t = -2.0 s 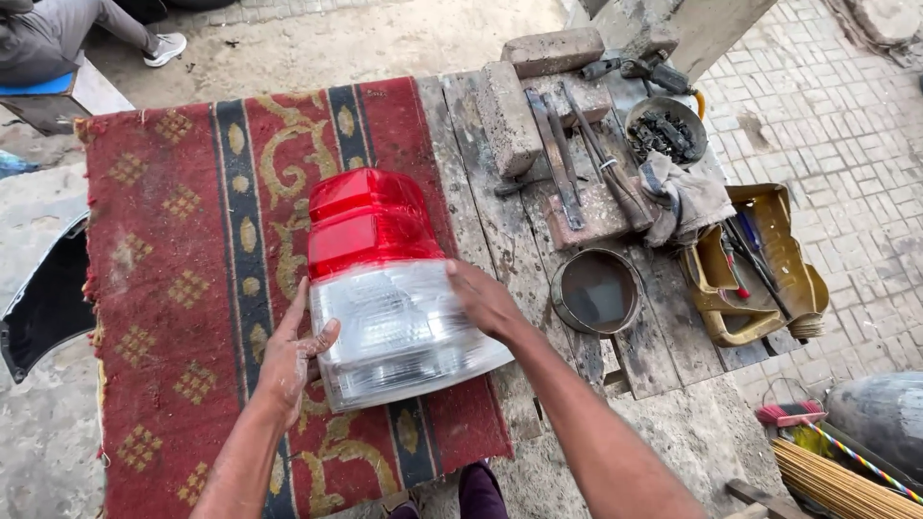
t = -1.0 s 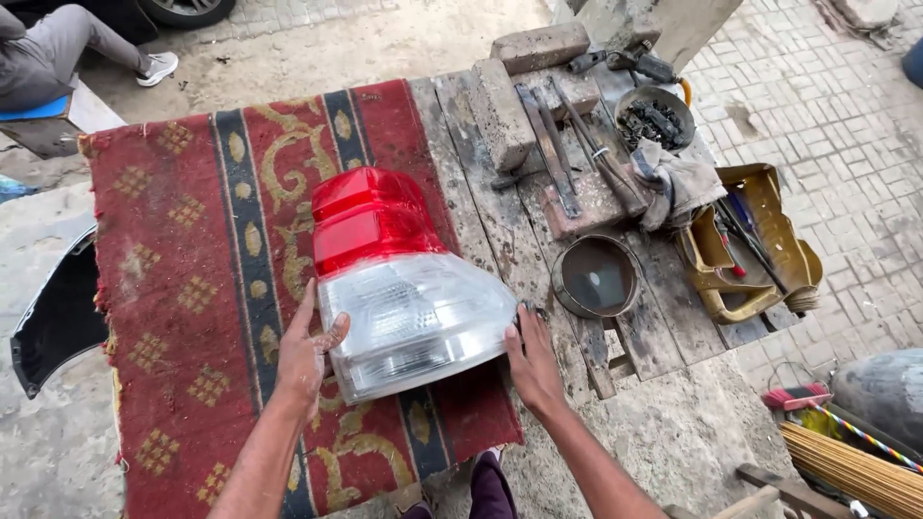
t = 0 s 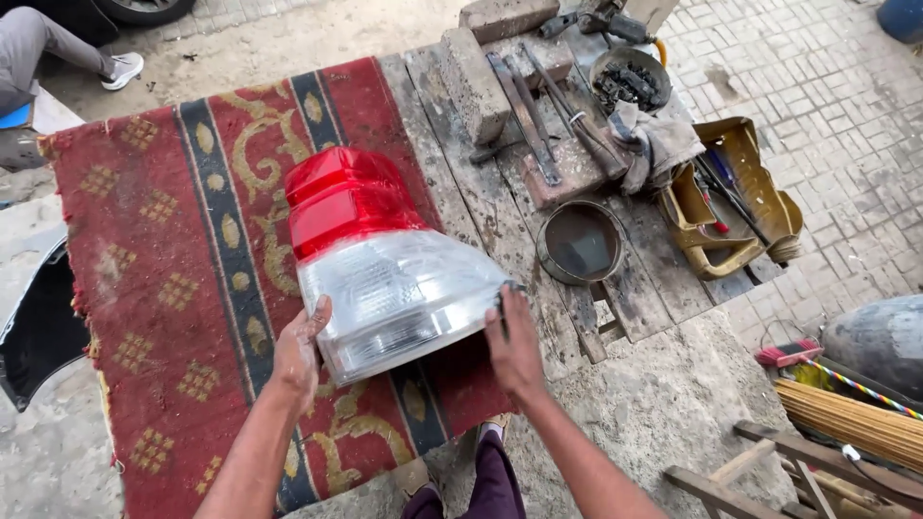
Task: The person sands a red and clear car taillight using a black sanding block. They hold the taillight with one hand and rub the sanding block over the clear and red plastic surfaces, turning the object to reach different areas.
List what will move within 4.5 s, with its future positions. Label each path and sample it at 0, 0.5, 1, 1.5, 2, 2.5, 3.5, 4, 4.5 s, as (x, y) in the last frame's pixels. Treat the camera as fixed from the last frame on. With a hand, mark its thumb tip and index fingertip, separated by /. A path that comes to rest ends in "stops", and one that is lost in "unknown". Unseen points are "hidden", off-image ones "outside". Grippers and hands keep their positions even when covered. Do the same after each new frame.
red and clear car taillight: (376, 262) (378, 260) (377, 259) (376, 262) (376, 255) (388, 232) (399, 234) (392, 233) (397, 223)
black sanding block: (508, 297) (512, 303) (507, 300) (509, 295) (447, 320) (410, 294) (327, 221) (344, 265) (334, 201)
left hand: (326, 292)/(324, 293) (323, 293)/(326, 293) (320, 300)/(323, 298) (321, 300)/(327, 304) (321, 302)/(369, 319) (316, 266)/(385, 273) (351, 294)/(369, 314) (339, 285)/(361, 312) (351, 294)/(372, 295)
right hand: (490, 304)/(503, 283) (485, 307)/(517, 294) (479, 302)/(510, 286) (492, 308)/(508, 285) (400, 384)/(422, 319) (379, 379)/(381, 305) (300, 264)/(301, 237) (322, 345)/(312, 289) (258, 272)/(307, 212)

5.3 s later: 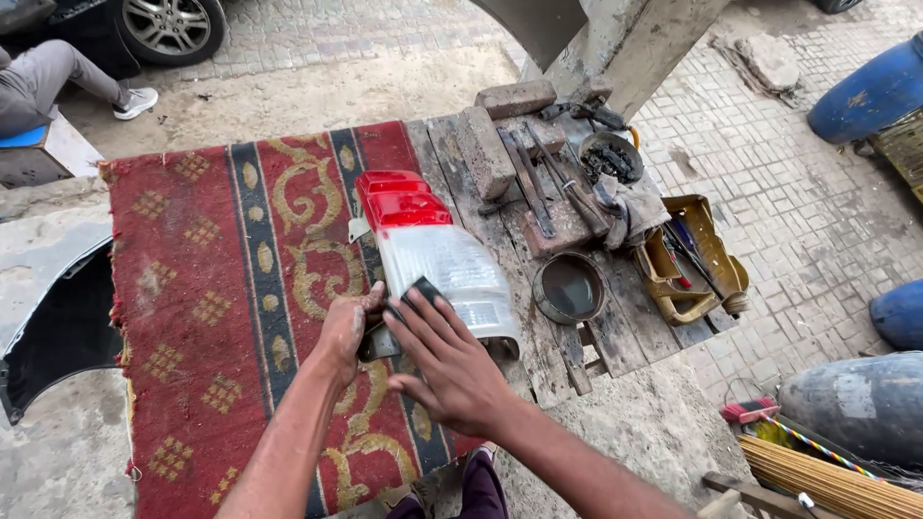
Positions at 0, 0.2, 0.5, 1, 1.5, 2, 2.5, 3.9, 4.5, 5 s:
red and clear car taillight: (430, 259) (428, 262) (421, 263) (398, 298) (398, 301) (393, 304) (401, 295) (409, 293) (405, 297) (402, 300)
black sanding block: (417, 301) (458, 309) (486, 311) (496, 335) (474, 314) (453, 294) (433, 275) (478, 336) (494, 314) (479, 293)
left hand: (385, 282)/(401, 302) (386, 289)/(397, 314) (374, 282)/(399, 309) (323, 323)/(361, 338) (325, 315)/(355, 320) (321, 320)/(361, 341) (344, 288)/(377, 333) (346, 296)/(384, 340) (355, 286)/(376, 315) (368, 289)/(374, 298)
right hand: (388, 384)/(385, 313) (424, 378)/(443, 310) (456, 369)/(474, 311) (483, 351)/(495, 324) (442, 281)/(437, 272) (446, 272)/(440, 269) (416, 301)/(420, 273) (433, 377)/(476, 325) (485, 311)/(497, 300) (476, 291)/(480, 287)

